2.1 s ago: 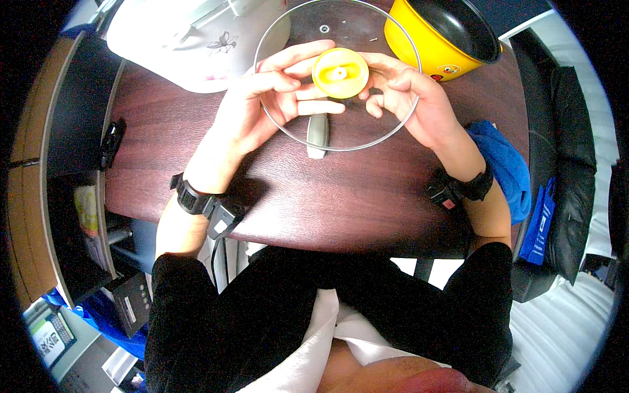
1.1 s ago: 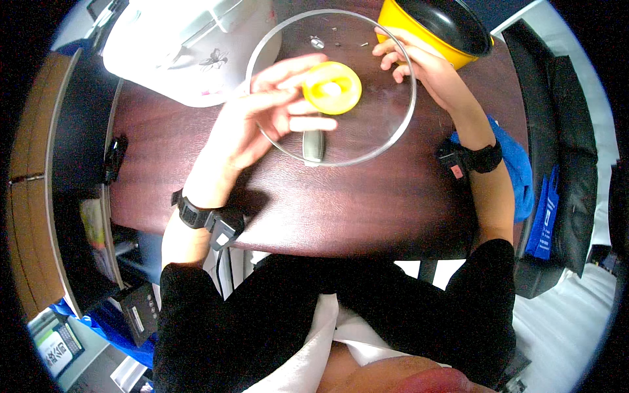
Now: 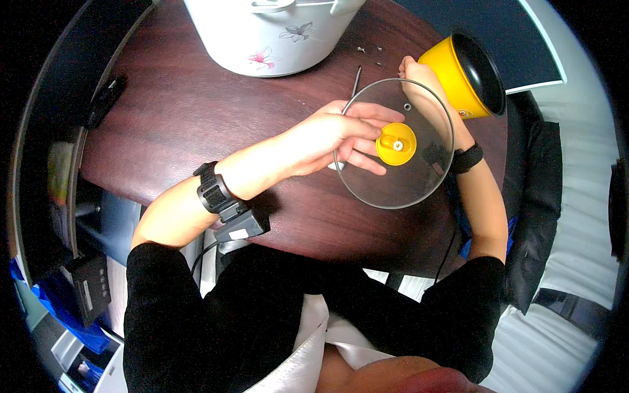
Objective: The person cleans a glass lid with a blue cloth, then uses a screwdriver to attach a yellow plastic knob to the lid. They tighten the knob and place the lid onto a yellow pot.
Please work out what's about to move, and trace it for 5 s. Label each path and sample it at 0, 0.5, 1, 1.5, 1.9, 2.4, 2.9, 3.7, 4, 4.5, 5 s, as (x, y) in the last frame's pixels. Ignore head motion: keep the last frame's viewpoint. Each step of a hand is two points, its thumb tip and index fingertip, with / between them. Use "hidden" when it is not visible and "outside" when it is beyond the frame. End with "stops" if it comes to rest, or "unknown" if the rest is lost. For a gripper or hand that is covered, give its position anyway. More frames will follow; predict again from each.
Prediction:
glass lid with yellow knob: (395, 143) (396, 146) (392, 77) (373, 60) (376, 59) (409, 159) (404, 144) (406, 152) (403, 147) (402, 144) (391, 123)
small metal screw: (360, 49) (360, 49) (360, 49) (360, 49) (360, 49) (360, 49) (360, 49) (360, 49) (364, 47) (461, 72) (459, 78)
left hand: (379, 129)/(400, 120) (384, 130)/(405, 123) (340, 61)/(390, 43) (322, 47)/(350, 20) (331, 46)/(361, 22) (389, 152)/(417, 133) (385, 135)/(417, 120) (389, 131)/(422, 130) (384, 120)/(419, 125) (373, 111)/(411, 120) (363, 102)/(395, 100)
right hand: (404, 71)/(404, 69) (382, 63)/(382, 56) (435, 123)/(436, 116) (455, 120)/(449, 109) (376, 52)/(374, 49) (365, 47)/(368, 46) (370, 49)/(370, 52) (374, 48)/(377, 44) (367, 46)/(369, 42) (470, 76)/(457, 75) (465, 81)/(454, 80)

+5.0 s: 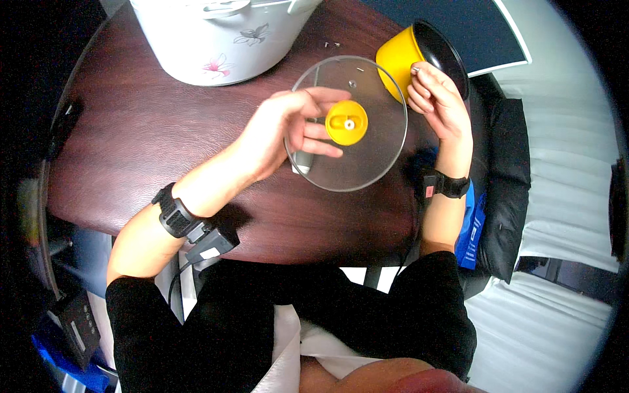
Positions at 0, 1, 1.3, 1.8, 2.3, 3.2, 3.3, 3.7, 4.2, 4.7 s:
glass lid with yellow knob: (346, 123) (356, 144) (359, 155) (357, 156) (353, 150) (335, 114) (335, 114) (334, 109) (336, 113) (341, 120)
small metal screw: (415, 70) (386, 128) (369, 116) (328, 92) (317, 74) stops
small metal screw: (337, 44) (337, 44) (337, 44) (337, 44) (337, 44) (350, 122) (350, 121) (338, 112) (339, 114) (358, 127)
left hand: (315, 105)/(348, 99) (333, 119)/(362, 120) (332, 124)/(366, 130) (333, 129)/(364, 131) (331, 126)/(360, 127) (305, 97)/(335, 89) (305, 96)/(336, 89) (308, 94)/(334, 85) (325, 123)/(340, 91) (321, 133)/(342, 97)
right hand: (421, 71)/(410, 71) (378, 136)/(381, 128) (348, 166)/(354, 155) (338, 98)/(344, 97) (337, 43)/(339, 38) (355, 123)/(355, 117) (354, 121)/(354, 115) (345, 112)/(345, 107) (345, 112)/(345, 109) (361, 125)/(358, 122)

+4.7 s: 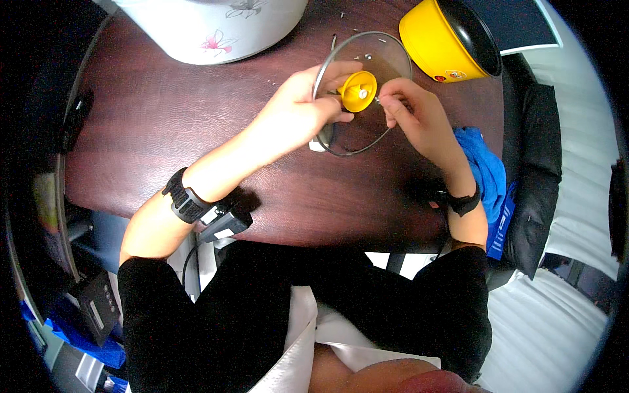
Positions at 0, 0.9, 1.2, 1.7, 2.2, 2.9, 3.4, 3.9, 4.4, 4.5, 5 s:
glass lid with yellow knob: (361, 92) (365, 81) (365, 80) (362, 79) (363, 86) (363, 92) (363, 93) (365, 99) (367, 104) stops
small metal screw: (378, 99) (444, 90) (435, 91) (416, 87) (381, 85) (379, 90) (381, 92) (380, 97) (382, 101) stops
left hand: (338, 107)/(361, 68) (328, 99)/(354, 54) (327, 98)/(355, 53) (328, 96)/(354, 54) (331, 105)/(358, 62) (332, 110)/(359, 71) (331, 108)/(360, 71) (340, 116)/(362, 76) (342, 125)/(365, 80) stops
right hand: (384, 99)/(381, 96) (429, 88)/(420, 84) (420, 92)/(413, 86) (399, 91)/(403, 87) (371, 91)/(378, 85) (372, 93)/(381, 90) (379, 96)/(384, 91) (377, 105)/(385, 101) (375, 110)/(385, 106) (373, 113)/(382, 107) (373, 114)/(380, 108)

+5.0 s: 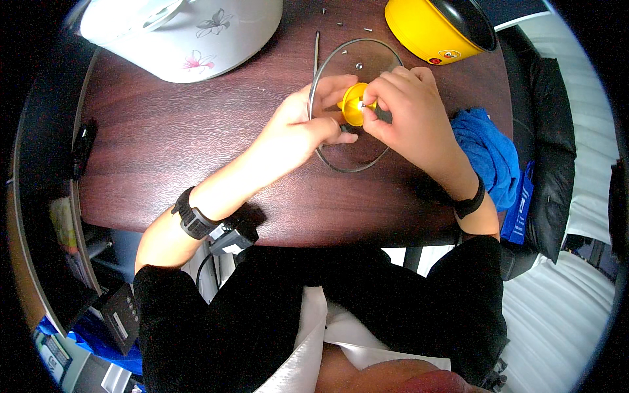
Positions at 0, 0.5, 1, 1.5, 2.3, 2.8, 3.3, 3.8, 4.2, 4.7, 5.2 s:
glass lid with yellow knob: (360, 105) (360, 105) (357, 102) (358, 105) (359, 100) (362, 102) (362, 102) (365, 102) (359, 89) (351, 61) (347, 67)
gray-handled screwdriver: (316, 87) (316, 87) (316, 87) (316, 87) (316, 87) (316, 87) (316, 87) (316, 87) (316, 87) (316, 87) (310, 111)
small metal screw: (364, 105) (364, 105) (361, 102) (362, 105) (364, 103) (365, 102) (365, 103) (367, 102) (363, 88) (357, 59) (354, 65)
left hand: (337, 127)/(355, 80) (337, 126)/(354, 81) (331, 120)/(351, 79) (330, 129)/(353, 81) (333, 136)/(359, 76) (333, 140)/(361, 75) (333, 139)/(361, 77) (331, 146)/(362, 77) (330, 138)/(356, 60) (316, 91)/(345, 30) (311, 85)/(341, 36)
right hand: (369, 110)/(376, 103) (369, 109)/(376, 102) (371, 109)/(376, 100) (372, 111)/(377, 102) (369, 105)/(378, 101) (369, 103)/(376, 104) (368, 109)/(381, 106) (369, 105)/(383, 103) (359, 98)/(370, 83) (438, 61)/(433, 62) (312, 119)/(308, 108)

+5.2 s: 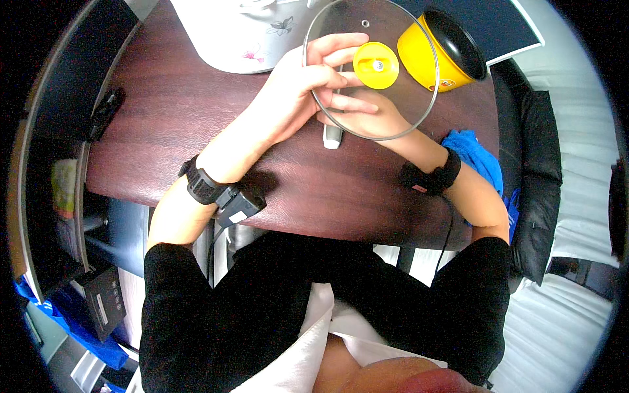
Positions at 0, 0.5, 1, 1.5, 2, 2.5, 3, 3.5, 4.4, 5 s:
glass lid with yellow knob: (374, 66) (373, 62) (365, 71) (365, 72) (367, 73) (365, 77) (362, 70) (362, 68) (355, 56) (356, 63)
gray-handled screwdriver: (334, 100) (465, 133) (442, 132) (432, 122) (433, 124) (447, 98) (431, 122) (427, 127) (415, 114) (447, 102)
small metal screw: (379, 65) (377, 61) (367, 71) (367, 73) (370, 73) (368, 78) (364, 71) (365, 68) (354, 56) (359, 61)
left hand: (345, 73)/(369, 41) (350, 70)/(371, 35) (342, 80)/(362, 46) (339, 81)/(361, 48) (340, 82)/(363, 50) (340, 84)/(365, 56) (340, 78)/(361, 47) (342, 78)/(360, 46) (340, 77)/(355, 35) (338, 65)/(353, 40)
right hand: (328, 113)/(325, 103) (475, 144)/(456, 143) (439, 150)/(454, 138) (442, 141)/(445, 123) (443, 141)/(446, 124) (473, 112)/(458, 91) (441, 141)/(442, 119) (438, 146)/(439, 125) (426, 133)/(427, 114) (456, 122)/(451, 95)

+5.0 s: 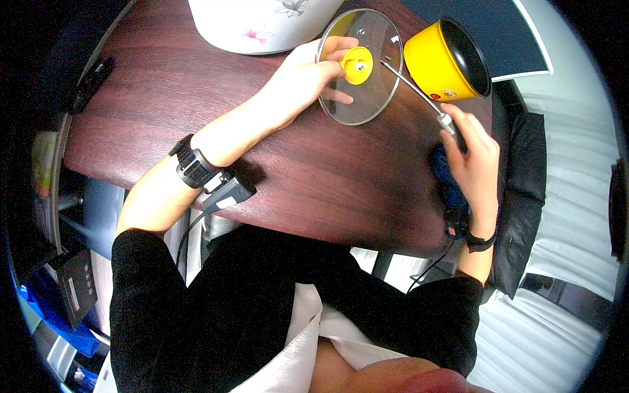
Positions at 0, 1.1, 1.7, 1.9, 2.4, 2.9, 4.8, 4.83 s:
glass lid with yellow knob: (358, 67) (357, 70) (364, 77) (364, 78) (362, 76) (369, 80) (369, 86) (371, 87)
gray-handled screwdriver: (439, 113) (398, 132) stops
small metal screw: (361, 66) (359, 70) (366, 80) (366, 79) hidden hidden hidden hidden
left hand: (342, 67)/(357, 46) (337, 75)/(356, 49) (351, 81)/(364, 58) (352, 81)/(364, 60) (342, 78)/(363, 55) (338, 78)/(364, 57) (336, 92)/(362, 62) (337, 92)/(364, 64)
right hand: (445, 133)/(443, 107) (381, 93)/(384, 75) (367, 83)/(377, 79) (368, 85)/(376, 80) (428, 96)/(432, 93) (410, 89)/(413, 90) (379, 53)/(381, 59) (381, 54)/(383, 61)

